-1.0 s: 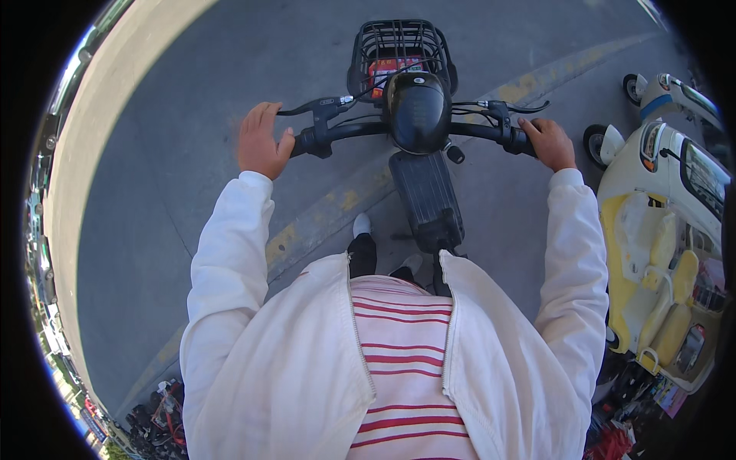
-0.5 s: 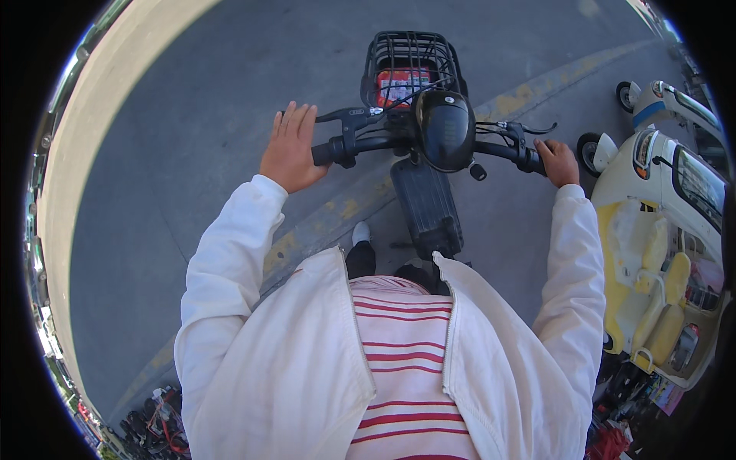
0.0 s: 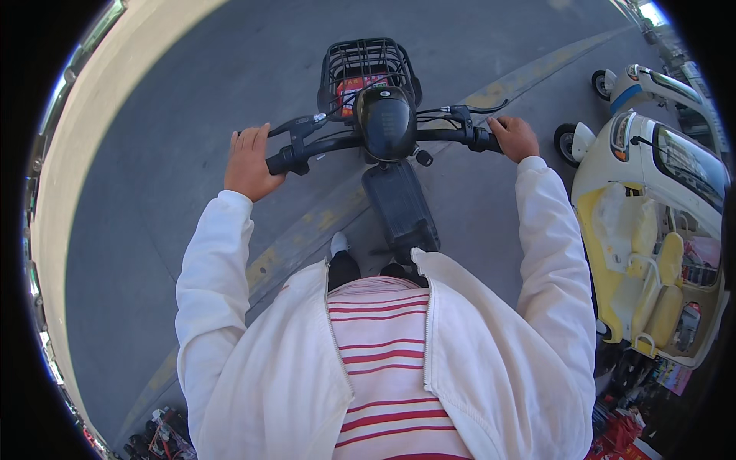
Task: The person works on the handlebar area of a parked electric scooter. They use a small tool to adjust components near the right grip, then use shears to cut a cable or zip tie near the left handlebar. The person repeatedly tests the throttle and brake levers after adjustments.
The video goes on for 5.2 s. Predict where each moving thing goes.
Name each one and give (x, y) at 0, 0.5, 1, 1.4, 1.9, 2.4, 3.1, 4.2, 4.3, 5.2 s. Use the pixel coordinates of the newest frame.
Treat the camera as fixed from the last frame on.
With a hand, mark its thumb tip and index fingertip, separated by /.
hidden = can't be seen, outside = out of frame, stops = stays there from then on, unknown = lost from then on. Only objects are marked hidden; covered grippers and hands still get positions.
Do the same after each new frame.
black electric scooter with basket: (389, 152) (394, 154) (390, 151) (390, 152) (387, 152) (382, 151) (385, 150) (397, 138) stops
scooter key with black fob: (422, 156) (422, 156) (420, 149) (418, 151) (418, 153) (419, 143) (421, 140) stops
left hand: (280, 168)/(268, 126) (280, 165)/(270, 127) (279, 166)/(270, 121) (278, 170)/(268, 124) (280, 174)/(266, 149) (287, 186)/(271, 171) (288, 185)/(272, 168) (280, 185)/(265, 164) stops
right hand: (490, 118)/(497, 133) (485, 125)/(491, 125) (419, 159)/(427, 154) (445, 147)/(452, 140) (418, 163)/(428, 155) (416, 154)/(431, 155) (420, 141)/(422, 157) (491, 129)/(494, 121) (492, 137)/(493, 128) (497, 145)/(497, 140)

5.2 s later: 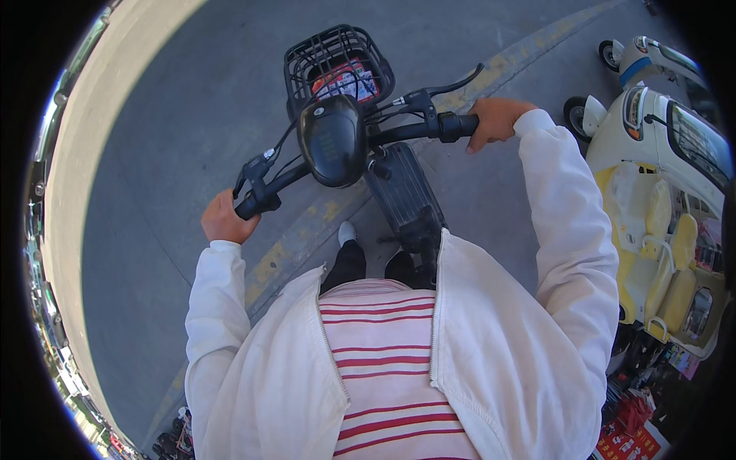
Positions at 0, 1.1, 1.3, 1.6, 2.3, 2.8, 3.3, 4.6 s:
scooter key with black fob: (378, 167) (378, 167) (378, 167) (378, 167) (378, 167) (378, 167) (378, 167) (361, 150)
right hand: (480, 149)/(481, 142) (475, 127)/(477, 122) (474, 127)/(478, 121) (474, 127)/(480, 121) (467, 131)/(472, 106) (465, 135)/(473, 114) (453, 137)/(463, 120) (372, 162)/(391, 160)

